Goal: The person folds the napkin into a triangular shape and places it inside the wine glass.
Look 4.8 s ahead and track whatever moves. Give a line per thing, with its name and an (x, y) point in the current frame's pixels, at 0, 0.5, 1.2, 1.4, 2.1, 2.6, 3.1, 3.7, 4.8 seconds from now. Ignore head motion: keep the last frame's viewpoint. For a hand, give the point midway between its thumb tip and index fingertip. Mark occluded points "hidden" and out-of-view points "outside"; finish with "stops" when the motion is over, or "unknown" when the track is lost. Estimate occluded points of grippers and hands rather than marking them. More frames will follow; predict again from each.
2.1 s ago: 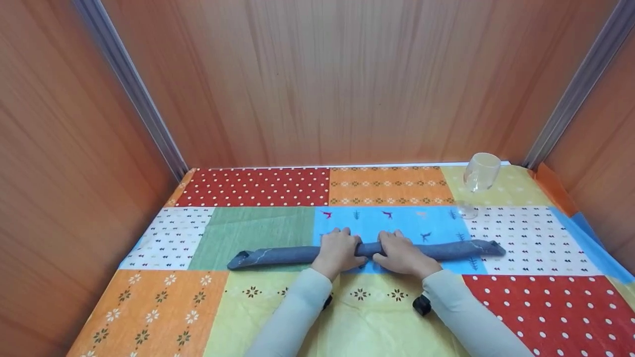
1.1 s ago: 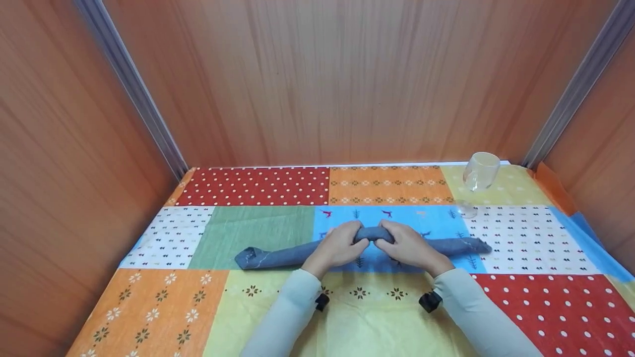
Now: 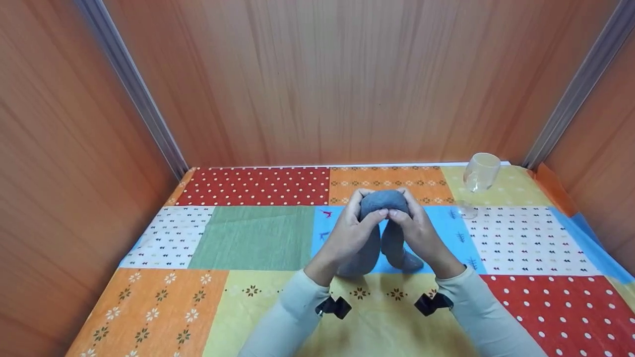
gray-blue cloth napkin: (382, 205) (381, 229) (383, 213) (384, 214) (381, 216) (378, 231) (377, 233) (364, 230) (319, 224)
left hand: (381, 205) (379, 203) (379, 205) (379, 206) (377, 209) (380, 230) (387, 238) (369, 229) (323, 217)
right hand: (381, 208) (379, 207) (368, 214) (366, 214) (362, 215) (369, 214) (367, 215) (386, 218) (462, 202)

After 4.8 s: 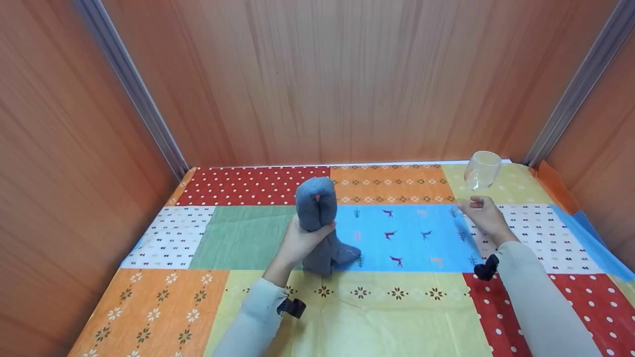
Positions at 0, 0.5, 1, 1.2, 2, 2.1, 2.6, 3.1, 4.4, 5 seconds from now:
gray-blue cloth napkin: (319, 223) (300, 223) (294, 225) (294, 225) (288, 220) (288, 220) (286, 219) (286, 220) (290, 218) (297, 215)
clear wine glass: (479, 179) (479, 180) (477, 183) (473, 188) (435, 194) (428, 195) (390, 212) (375, 223) (374, 225) (373, 231)
left hand: (324, 217) (303, 215) (298, 217) (298, 216) (293, 213) (292, 212) (291, 212) (291, 214) (294, 210) (302, 208)
right hand: (463, 200) (469, 194) (461, 192) (460, 196) (424, 203) (416, 206) (381, 228) (368, 240) (367, 242) (393, 216)

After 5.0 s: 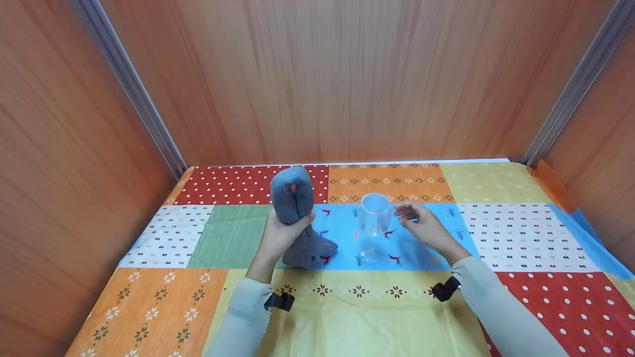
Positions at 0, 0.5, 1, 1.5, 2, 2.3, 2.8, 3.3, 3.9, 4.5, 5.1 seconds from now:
gray-blue cloth napkin: (296, 214) (305, 213) (319, 216) (334, 225) (336, 227) (336, 225) (344, 206) (338, 196) (332, 194) (330, 174) (338, 163)
left hand: (301, 207) (311, 208) (329, 215) (345, 226) (346, 231) (348, 226) (337, 215) (361, 229) (353, 202) (363, 184) (367, 179)
right hand: (392, 215) (404, 190) (387, 191) (350, 220) (347, 224) (352, 219) (368, 202) (377, 192) (376, 197) (377, 194) (381, 192)

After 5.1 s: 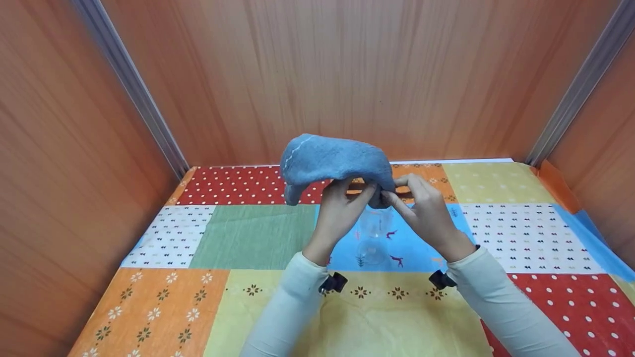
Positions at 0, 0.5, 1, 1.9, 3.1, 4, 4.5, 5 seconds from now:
gray-blue cloth napkin: (339, 164) (344, 167) (344, 170) (347, 171) (350, 172) (354, 172) (357, 175) (365, 177)
left hand: (369, 180) (370, 184) (370, 187) (367, 202) (364, 187) (360, 191) (360, 193) (352, 192)
right hand: (383, 192) (382, 195) (381, 190) (380, 206) (371, 184) (370, 186) (373, 182) (389, 184)

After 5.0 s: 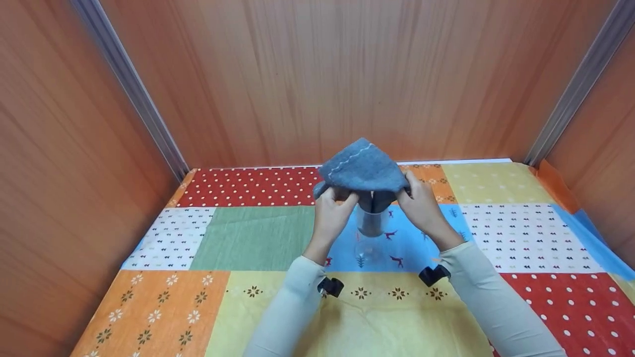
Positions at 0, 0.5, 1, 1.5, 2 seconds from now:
gray-blue cloth napkin: (365, 178) (379, 194) (375, 202) stops
left hand: (352, 193) (344, 200) (343, 207) stops
right hand: (388, 184) (393, 190) (396, 203) (395, 212) (397, 216)

